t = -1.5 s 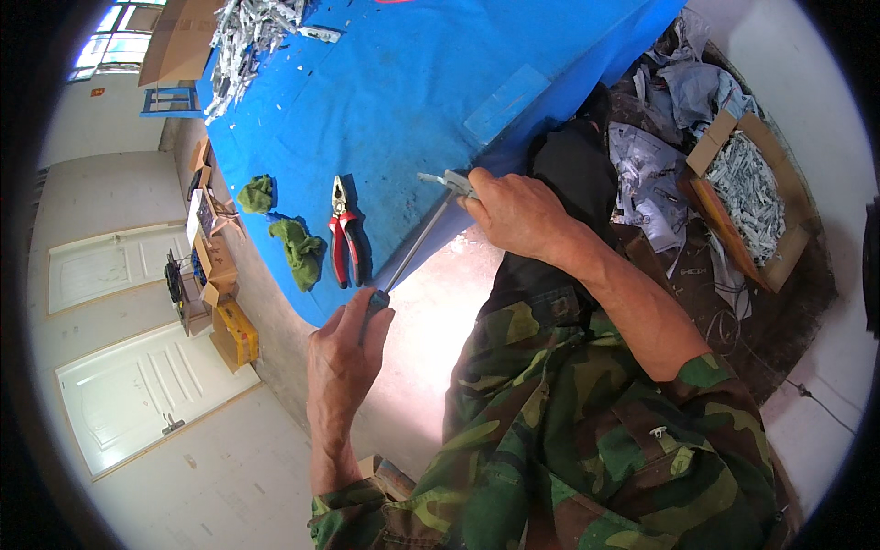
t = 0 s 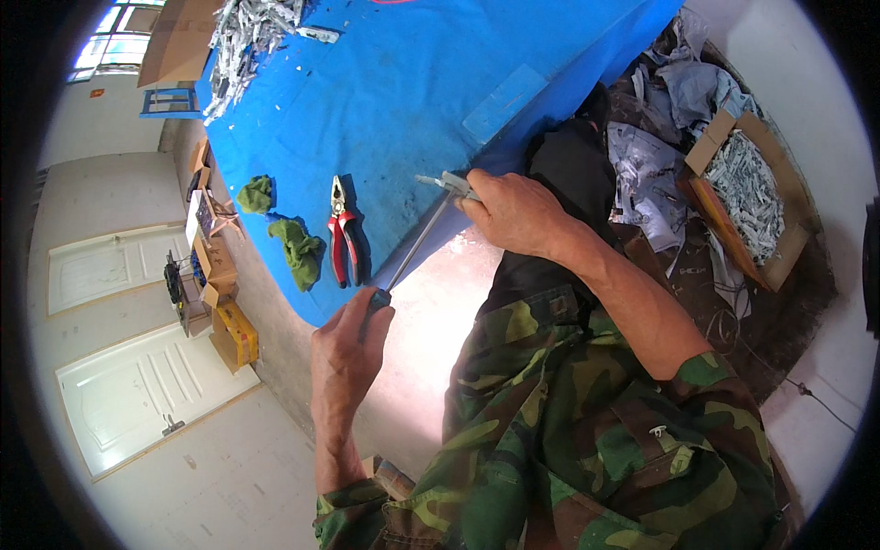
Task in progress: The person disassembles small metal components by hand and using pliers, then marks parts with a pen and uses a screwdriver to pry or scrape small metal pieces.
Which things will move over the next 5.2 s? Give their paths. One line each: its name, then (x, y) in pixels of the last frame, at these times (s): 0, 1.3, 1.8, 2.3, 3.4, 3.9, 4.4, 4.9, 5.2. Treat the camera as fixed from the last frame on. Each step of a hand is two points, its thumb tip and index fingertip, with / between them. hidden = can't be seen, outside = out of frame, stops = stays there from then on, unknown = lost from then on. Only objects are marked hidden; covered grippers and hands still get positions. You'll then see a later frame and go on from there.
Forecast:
teal-handled screwdriver: (400, 269) (398, 270) (399, 263) (421, 251) (417, 277) (430, 268) (435, 263) (448, 261) (436, 258)
silver cylindrical metal component: (458, 186) (457, 186) (457, 185) (453, 177) (489, 158) (504, 164) stops
left hand: (386, 311)/(375, 292) (382, 313)/(371, 292) (380, 290)/(381, 287) (395, 285)/(407, 283) (397, 318)/(390, 300) (413, 310)/(409, 297) (421, 302)/(420, 291) (436, 301)/(440, 293) (426, 301)/(419, 288)
right hand: (462, 205)/(486, 200) (459, 207)/(480, 203) (457, 204)/(475, 207) (455, 200)/(463, 214) (501, 156)/(494, 145) (506, 165)/(516, 152) (498, 164)/(503, 151) (496, 167)/(492, 158) (495, 169)/(493, 160)

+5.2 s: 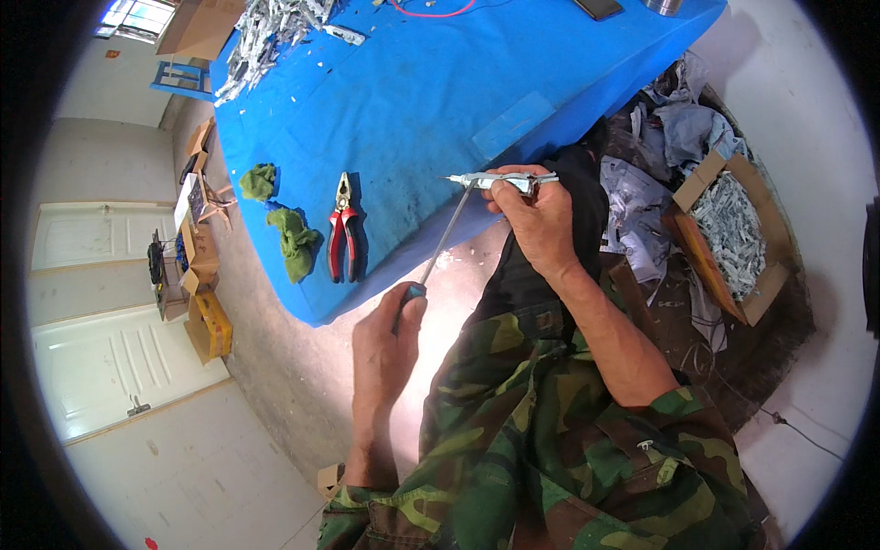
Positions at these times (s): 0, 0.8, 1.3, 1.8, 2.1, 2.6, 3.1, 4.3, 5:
teal-handled screwdriver: (432, 263) (406, 262) (419, 258) (421, 253) (439, 246) (423, 228) (443, 241) (423, 258) (439, 286)
silver cylindrical metal component: (500, 181) (496, 184) (497, 203) (494, 206) (492, 206) (493, 205) (491, 208) (496, 202) (500, 200)
left hand: (418, 303)/(411, 290) (389, 301)/(375, 278) (402, 304)/(400, 289) (405, 288)/(402, 272) (414, 288)/(413, 276) (408, 276)/(404, 259) (420, 278)/(417, 264) (403, 306)/(405, 290) (424, 326)/(426, 314)
right hand: (497, 184)/(496, 176) (493, 185)/(492, 176) (497, 204)/(495, 197) (494, 207)/(492, 199) (493, 210)/(490, 203) (492, 207)/(490, 199) (490, 211)/(488, 203) (501, 205)/(498, 193) (502, 203)/(500, 191)

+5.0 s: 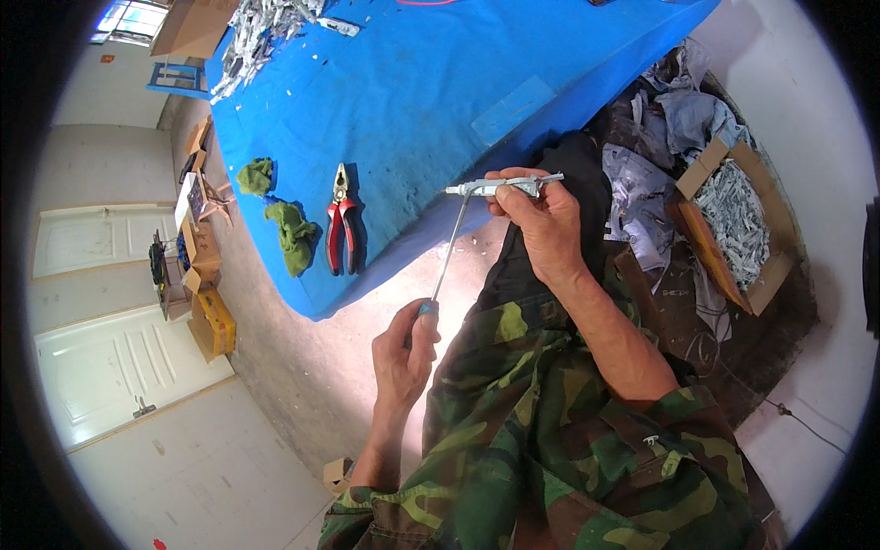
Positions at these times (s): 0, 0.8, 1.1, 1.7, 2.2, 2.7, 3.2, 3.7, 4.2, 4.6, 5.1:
teal-handled screwdriver: (441, 275) (402, 278) (410, 287) (422, 278) (425, 278) (413, 276) (385, 257) (378, 249) (357, 238) (380, 145) (396, 140)
silver cylindrical metal component: (502, 187) (493, 201) (494, 187) (489, 190) (489, 187) (487, 190) (484, 200) (482, 205) (493, 202) (510, 224) (547, 234)
flat metal bracket: hidden hidden hidden hidden hidden hidden hidden hidden (509, 181) (520, 208) (551, 220)
left hand: (426, 316)/(428, 304) (387, 322)/(378, 296) (399, 334)/(383, 307) (415, 327)/(398, 301) (412, 333)/(398, 302) (397, 323)/(384, 293) (362, 293)/(351, 264) (343, 278)/(338, 255) (326, 277)/(321, 259) (368, 187)/(355, 162) (491, 235)/(482, 200)
right hand: (505, 190)/(502, 177) (494, 209)/(486, 191) (502, 191)/(497, 177) (505, 186)/(497, 180) (507, 180)/(495, 180) (501, 190)/(492, 177) (498, 206)/(485, 178) (502, 209)/(482, 181) (517, 191)/(497, 176) (523, 226)/(517, 199) (552, 244)/(558, 211)

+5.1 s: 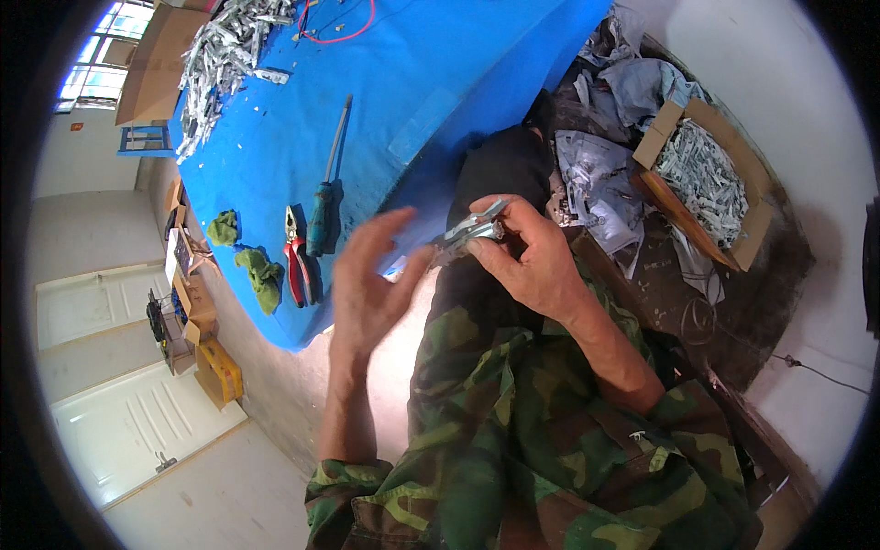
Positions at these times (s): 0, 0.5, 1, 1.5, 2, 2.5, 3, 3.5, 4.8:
silver cylindrical metal component: (469, 236) (503, 246) (537, 248) (545, 249) (553, 253) (557, 275) (511, 320) (516, 320) (503, 322)
flat metal bracket: (470, 223) (499, 217) (424, 189) (548, 92) hidden hidden hidden hidden hidden
left hand: (418, 249)/(403, 218) (475, 256)/(474, 243) (414, 237)/(416, 223) (529, 133)/(519, 108) (564, 205)/(558, 180) (461, 286)/(460, 267) (486, 340)/(478, 314) (493, 338)/(495, 330) (478, 337)/(471, 330)
right hand: (475, 245)/(477, 212) (514, 249)/(509, 208) (536, 226)/(553, 220) (556, 210)/(559, 216) (555, 215)/(561, 220) (544, 247)/(556, 237) (500, 328)/(511, 307) (504, 328)/(511, 310) (495, 330)/(496, 307)

